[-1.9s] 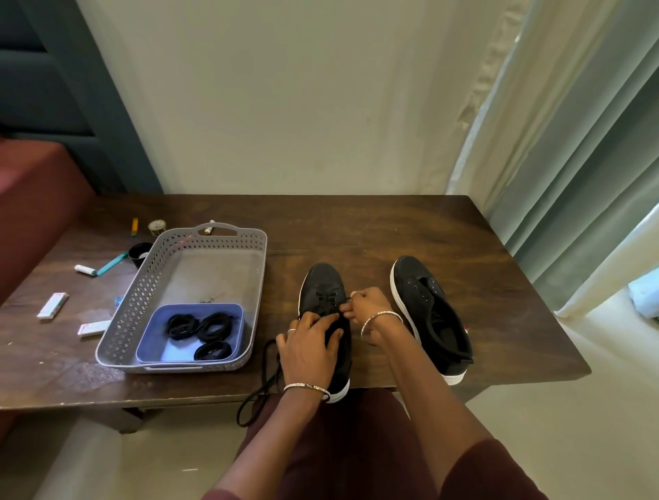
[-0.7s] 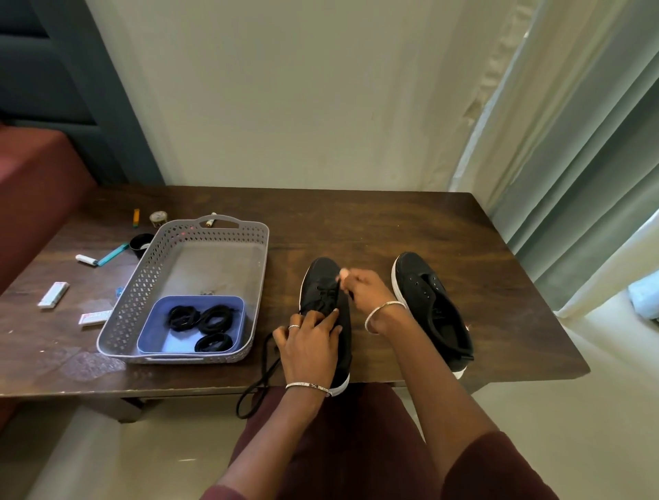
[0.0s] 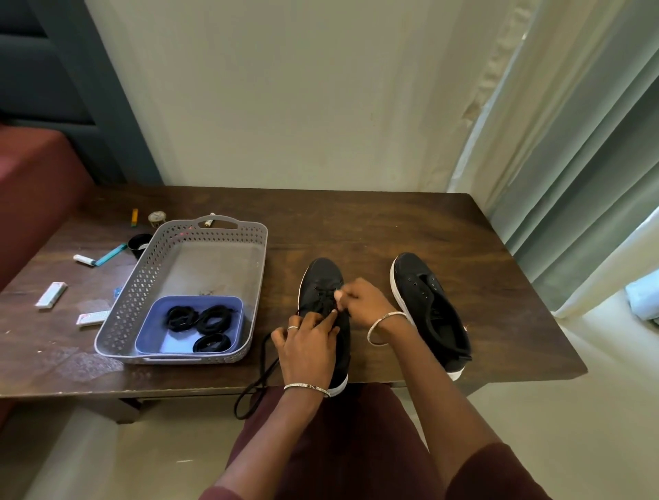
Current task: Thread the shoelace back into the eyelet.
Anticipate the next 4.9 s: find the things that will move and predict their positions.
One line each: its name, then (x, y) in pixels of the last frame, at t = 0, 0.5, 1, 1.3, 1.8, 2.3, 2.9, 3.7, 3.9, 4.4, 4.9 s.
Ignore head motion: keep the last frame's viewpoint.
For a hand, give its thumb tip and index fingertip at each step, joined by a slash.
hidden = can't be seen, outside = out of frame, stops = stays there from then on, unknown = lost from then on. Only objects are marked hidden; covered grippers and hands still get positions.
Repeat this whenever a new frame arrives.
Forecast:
black shoelace: (327, 299) (327, 299) (332, 308) stops
left hand: (334, 327)/(332, 310) (332, 323)/(332, 304) (332, 325)/(331, 307) (331, 324)/(331, 308) (330, 324)/(331, 307) (321, 327)/(317, 305) (315, 316)/(321, 297) (317, 312)/(323, 301) (316, 310)/(323, 301) (315, 312)/(325, 303) (317, 316)/(329, 306)
right hand: (336, 292)/(343, 311) (330, 294)/(347, 305) (342, 305)/(341, 306) (350, 297)/(346, 297) (332, 298)/(338, 313) (338, 303)/(338, 310) (354, 308)/(348, 309) (340, 310)/(342, 311) (350, 309)/(348, 314) (337, 296)/(341, 316) (338, 302)/(338, 304)

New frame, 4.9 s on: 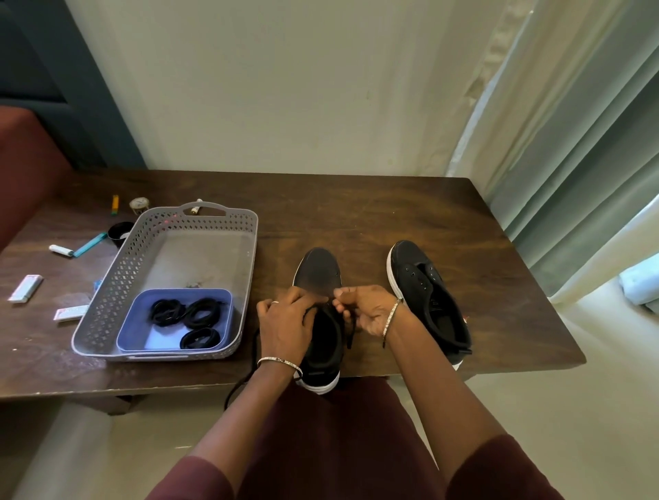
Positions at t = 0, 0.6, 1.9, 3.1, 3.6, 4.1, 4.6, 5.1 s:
black shoelace: (332, 299) (326, 290) (323, 307) (304, 335) (324, 336) (329, 363) (324, 360) (318, 310)
left hand: (311, 310)/(324, 299) (312, 316)/(323, 304) (288, 291)/(295, 307) (290, 288)/(295, 308) (215, 305)/(214, 323) (346, 356)/(365, 361) (329, 371)/(337, 365) (307, 309)/(309, 310)
right hand: (333, 295)/(333, 297) (336, 272)/(338, 268) (364, 319)/(361, 325) (291, 351)/(272, 353) (424, 345)/(415, 381) (324, 367)/(337, 422) (338, 363)/(344, 373) (325, 326)/(329, 314)

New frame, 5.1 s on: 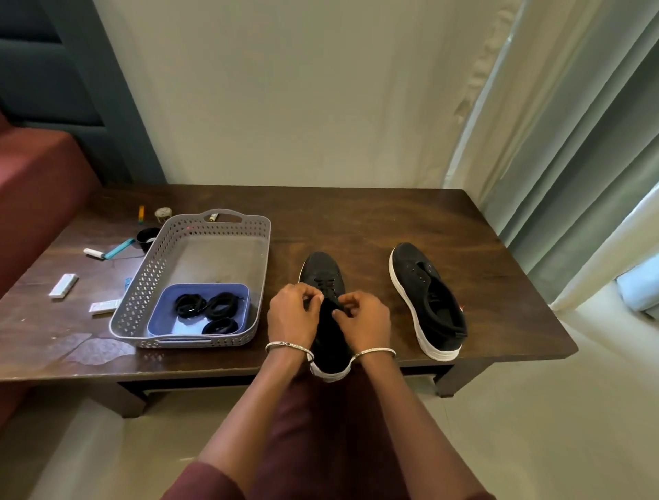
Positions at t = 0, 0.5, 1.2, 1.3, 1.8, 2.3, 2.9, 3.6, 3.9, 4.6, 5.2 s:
black shoelace: (327, 297) (332, 299) (341, 300) (343, 302) (337, 298) (342, 300) (341, 302) (342, 301) (348, 302) (345, 307) (348, 308)
left hand: (318, 295)/(320, 296) (323, 292)/(326, 295) (326, 293)/(326, 295) (328, 290)/(329, 295) (346, 310)/(311, 288) (343, 314)/(307, 303) (334, 313)/(309, 312) (321, 294)/(303, 290) (338, 302)/(310, 295) (337, 306)/(306, 303) (337, 304)/(307, 304)
right hand: (334, 311)/(337, 302) (337, 296)/(338, 297) (345, 298)/(340, 299) (351, 293)/(343, 298) (340, 296)/(341, 308) (353, 283)/(349, 285) (344, 299)/(352, 305) (344, 295)/(343, 306) (337, 290)/(337, 295) (338, 290)/(346, 301) (342, 309)/(359, 322)

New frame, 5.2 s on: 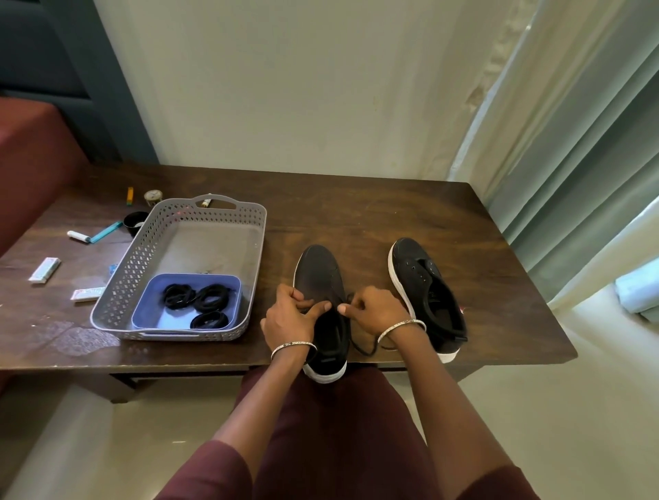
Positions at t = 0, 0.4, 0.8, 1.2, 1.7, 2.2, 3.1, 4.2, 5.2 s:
black shoelace: (344, 306) (339, 300) (342, 304) (340, 301) (352, 305) (359, 301) (362, 257) (322, 297) (317, 300)
left hand: (332, 302)/(301, 301) (328, 300)/(302, 300) (322, 305)/(330, 287) (318, 308)/(330, 293) (316, 311)/(317, 294) (313, 294)/(324, 286) (291, 258)/(292, 263) (313, 301)/(315, 293) (307, 292)/(315, 293)
right hand: (337, 307)/(355, 322) (348, 281)/(346, 302) (342, 296)/(345, 306) (345, 302)/(339, 308) (355, 316)/(350, 313) (368, 273)/(368, 298) (491, 249)/(467, 266) (329, 305)/(329, 303) (318, 299)/(321, 296)

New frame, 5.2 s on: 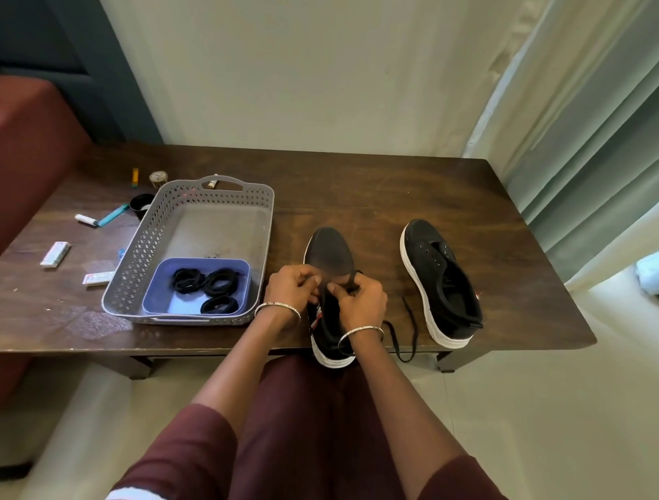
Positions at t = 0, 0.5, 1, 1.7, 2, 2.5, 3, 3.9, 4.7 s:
black shoelace: (327, 286) (328, 265) (330, 278) (330, 275) (326, 265) (332, 275) (333, 274) (328, 270) (326, 273)
left hand: (317, 278)/(326, 279) (317, 233)/(322, 242) (330, 272)/(311, 280) (318, 276)/(308, 270) (325, 241)/(326, 253) (323, 282)/(325, 268) (317, 282)/(324, 272) (321, 281)/(324, 284) (319, 281)/(323, 280)
right hand: (329, 285)/(332, 282) (329, 287)/(337, 288) (329, 290)/(335, 291) (330, 292)/(339, 292) (330, 292)/(336, 293) (333, 298)/(344, 288) (342, 291)/(343, 278) (335, 283)/(334, 276) (344, 274)/(338, 277)

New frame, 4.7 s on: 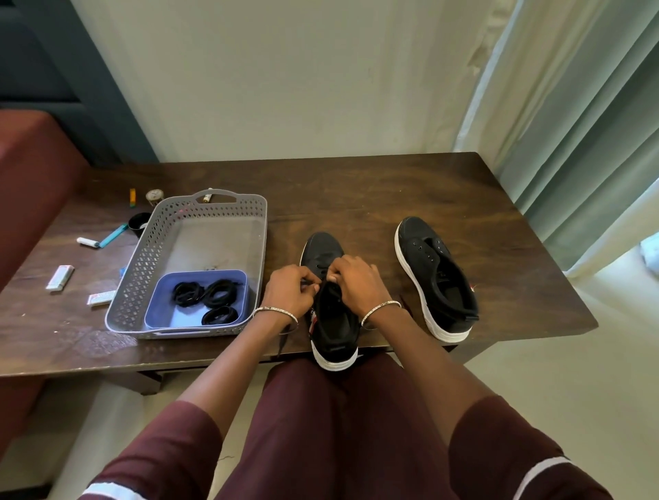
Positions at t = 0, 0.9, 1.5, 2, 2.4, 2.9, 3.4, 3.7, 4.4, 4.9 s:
black shoelace: (320, 276) (321, 278) (321, 286) (320, 292) (325, 289) (324, 282) (326, 263) (331, 234) (319, 203) (331, 249)
left hand: (314, 285)/(318, 284) (315, 282)/(311, 289) (315, 288)/(319, 285) (308, 291)/(312, 296) (322, 289)/(320, 294) (309, 271)/(309, 287) (317, 232)/(317, 253) (323, 184)/(321, 212) (329, 96)/(342, 140) (300, 163)/(312, 189)
right hand: (338, 276)/(332, 280) (339, 300)/(340, 282) (342, 292)/(343, 296) (347, 291)/(346, 294) (352, 289)/(350, 292) (343, 278)/(351, 300) (330, 225)/(336, 251) (338, 172)/(342, 203) (344, 136)/(333, 155) (335, 187)/(340, 213)

